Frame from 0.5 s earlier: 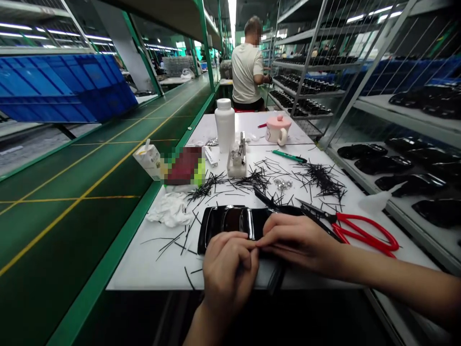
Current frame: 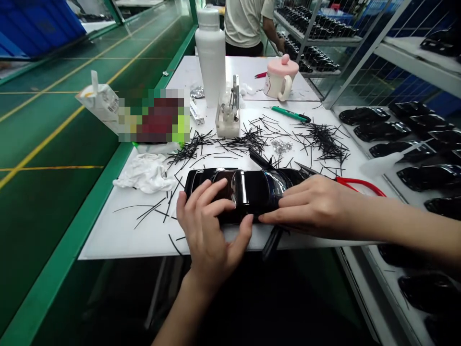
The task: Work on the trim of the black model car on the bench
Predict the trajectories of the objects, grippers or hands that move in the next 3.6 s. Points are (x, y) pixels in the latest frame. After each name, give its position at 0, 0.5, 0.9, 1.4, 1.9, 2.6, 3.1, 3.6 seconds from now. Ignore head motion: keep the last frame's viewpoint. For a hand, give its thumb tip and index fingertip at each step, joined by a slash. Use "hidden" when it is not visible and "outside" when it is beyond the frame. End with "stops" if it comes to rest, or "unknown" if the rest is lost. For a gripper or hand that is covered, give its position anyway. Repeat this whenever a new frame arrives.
left hand: (245, 214)/(235, 210) (250, 210)/(234, 194) (248, 210)/(234, 196) (240, 220)/(253, 205) (259, 232)/(274, 219) (255, 223)/(259, 234) (249, 219)/(251, 230) (250, 213)/(248, 227)
right hand: (280, 216)/(264, 222) (278, 217)/(268, 222) (282, 212)/(283, 223) (273, 216)/(275, 226) (285, 228)/(272, 231) (309, 199)/(291, 201) (358, 197)/(341, 182) unknown

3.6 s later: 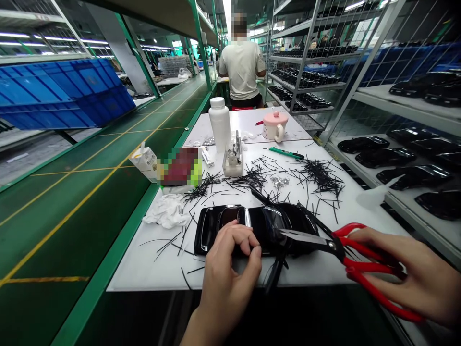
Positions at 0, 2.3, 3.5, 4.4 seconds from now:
translucent glue squeeze bottle: (372, 198) (372, 198) hidden (287, 258)
left hand: (251, 246)/(247, 258) (256, 248)/(249, 264) (243, 264)/(235, 290) (246, 263)/(238, 292)

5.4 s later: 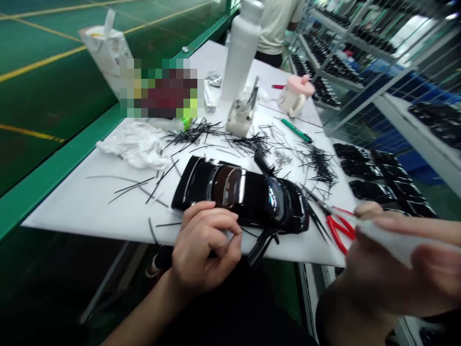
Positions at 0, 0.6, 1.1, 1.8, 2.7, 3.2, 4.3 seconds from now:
black tweezers: (317, 220) (317, 220) (323, 198) (354, 198) (320, 232) (326, 236) (314, 235)
thin black trim strip: (249, 233) (259, 228) (263, 231) (260, 232) (257, 228) hidden hidden
left hand: (233, 229)/(222, 259) (240, 231)/(237, 254) (245, 227)/(243, 249) (244, 230)/(245, 253) (246, 230)/(242, 252) (243, 216)/(239, 222) (237, 214)/(237, 220)

